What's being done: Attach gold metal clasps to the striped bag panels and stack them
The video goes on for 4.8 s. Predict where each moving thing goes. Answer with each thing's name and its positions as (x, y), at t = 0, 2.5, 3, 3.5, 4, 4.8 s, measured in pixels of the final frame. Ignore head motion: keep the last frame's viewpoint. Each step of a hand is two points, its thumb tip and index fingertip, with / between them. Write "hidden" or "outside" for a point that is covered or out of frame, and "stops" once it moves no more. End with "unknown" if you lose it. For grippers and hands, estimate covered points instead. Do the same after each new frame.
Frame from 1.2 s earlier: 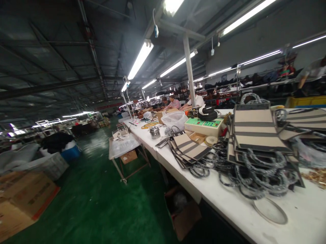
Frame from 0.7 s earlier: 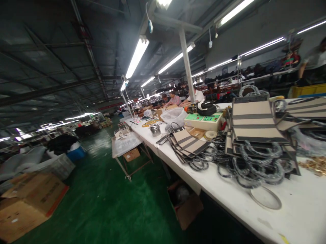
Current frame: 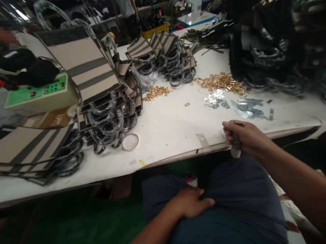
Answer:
beige and black striped bag panel with handles: (86, 68) (80, 76) (78, 74) hidden (156, 224) (175, 209)
hand tool with olive wrapped handle: (236, 144) hidden hidden (248, 133) hidden hidden
left hand: (217, 202)/(207, 191) (38, 57)/(36, 59) (27, 26)/(30, 32) unknown

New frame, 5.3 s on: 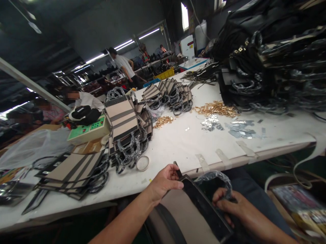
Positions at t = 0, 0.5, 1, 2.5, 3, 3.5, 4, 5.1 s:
beige and black striped bag panel with handles: (179, 218) (180, 208) (179, 203) (165, 215) (161, 223) (161, 225) (161, 226) (164, 225)
left hand: (184, 188)/(178, 171) (189, 168)/(187, 159) (188, 166)/(186, 158) (195, 211)/(175, 176) (203, 219)/(203, 202) (206, 223)/(209, 204) (203, 221)/(203, 205) (202, 231)/(207, 230)
right hand: (215, 200)/(215, 203) (214, 187)/(214, 188) (211, 184)/(216, 193) (215, 204)/(201, 203) (218, 217)/(204, 215) (224, 222)/(205, 218) (221, 219)/(203, 214) (212, 222)/(215, 232)

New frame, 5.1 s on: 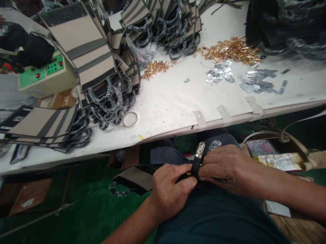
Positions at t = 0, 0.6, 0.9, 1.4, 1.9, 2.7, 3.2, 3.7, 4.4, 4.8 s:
beige and black striped bag panel with handles: (150, 179) (149, 178) (149, 177) (149, 180) (146, 174) (167, 159) (163, 161) (169, 152) (167, 153) (164, 152)
left hand: (190, 181)/(197, 182) (189, 185)/(196, 184) (192, 184)/(196, 182) (196, 186)/(198, 183) (193, 170)/(193, 169) (169, 124)/(171, 120) (170, 131)/(171, 127) (172, 119)/(174, 118) (177, 128)/(175, 118) (180, 133)/(178, 121)
right hand: (202, 176)/(203, 181) (201, 177)/(203, 187) (211, 186)/(199, 186) (210, 181)/(200, 184) (201, 170)/(197, 176) (176, 117)/(182, 121) (176, 119)/(183, 123) (178, 110)/(184, 114) (182, 116)/(178, 115) (188, 123)/(182, 118)

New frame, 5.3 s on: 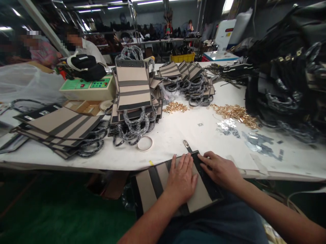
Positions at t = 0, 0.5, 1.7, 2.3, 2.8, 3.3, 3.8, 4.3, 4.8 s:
beige and black striped bag panel with handles: (174, 187) (177, 185) (171, 179) (175, 183) (174, 184) (175, 185) (174, 186) (174, 186) (174, 184)
hand tool with olive wrapped handle: hidden hidden hidden hidden (294, 166) hidden hidden hidden (213, 168)
small silver backing plate: hidden hidden hidden hidden hidden (200, 152) (194, 154) (191, 159) (196, 157)
left hand: (199, 175)/(194, 157) (198, 172)/(194, 155) (193, 169)/(193, 154) (195, 171)/(193, 154) (198, 172)/(194, 155) (197, 172)/(193, 155) (196, 172)/(193, 155) (195, 171)/(197, 160) (198, 168)/(198, 160)
right hand: (203, 164)/(197, 155) (202, 162)/(196, 155) (223, 145)/(220, 142) (257, 142)/(258, 141) (267, 140)/(267, 143) (201, 153)/(201, 154) (198, 156)/(197, 156) (198, 155)/(197, 153) (209, 171)/(209, 166)

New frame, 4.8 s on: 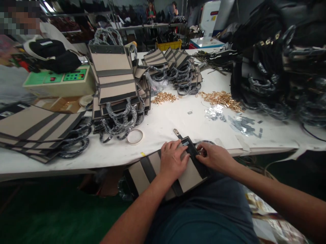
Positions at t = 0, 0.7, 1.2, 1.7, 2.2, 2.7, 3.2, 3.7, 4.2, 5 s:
beige and black striped bag panel with handles: (166, 172) (167, 170) (167, 169) (166, 169) (165, 167) (163, 167) (161, 168) (166, 164) (166, 161) (162, 159)
hand tool with olive wrapped handle: (202, 152) (200, 150) (200, 151) (200, 151) (201, 158) (198, 160) (199, 157) (200, 185) (206, 179) (195, 171)
right hand: (198, 155)/(198, 151) (197, 155)/(198, 150) (197, 156)/(198, 150) (197, 157)/(197, 150) (196, 157)/(196, 158) (196, 157)/(197, 160) (198, 157)/(196, 158) (195, 184)/(192, 183) (199, 159)/(200, 178) (189, 154)/(192, 172)

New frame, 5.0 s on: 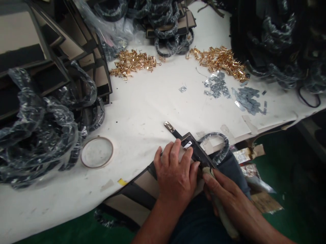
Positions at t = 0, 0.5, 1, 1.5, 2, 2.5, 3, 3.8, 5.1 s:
beige and black striped bag panel with handles: (159, 186) (159, 183) (164, 180) (166, 186) (167, 189) (168, 192) (167, 192) (163, 206) (169, 202)
hand tool with olive wrapped handle: (219, 202) (219, 199) (225, 198) (239, 204) (213, 154) (212, 151) (208, 154) (215, 155) (183, 86)
left hand: (196, 160)/(191, 150) (195, 159)/(191, 148) (195, 157)/(192, 147) (199, 161)/(193, 149) (199, 162)/(194, 150) (200, 164)/(194, 151) (199, 164)/(194, 151) (197, 167)/(195, 155) (198, 167)/(195, 154)
right hand: (204, 173)/(208, 193) (208, 167)/(205, 192) (212, 164)/(203, 178) (226, 178)/(221, 189) (207, 159)/(209, 156) (207, 159)/(205, 154) (204, 161)/(203, 154) (208, 168)/(209, 161) (184, 95)/(183, 89)

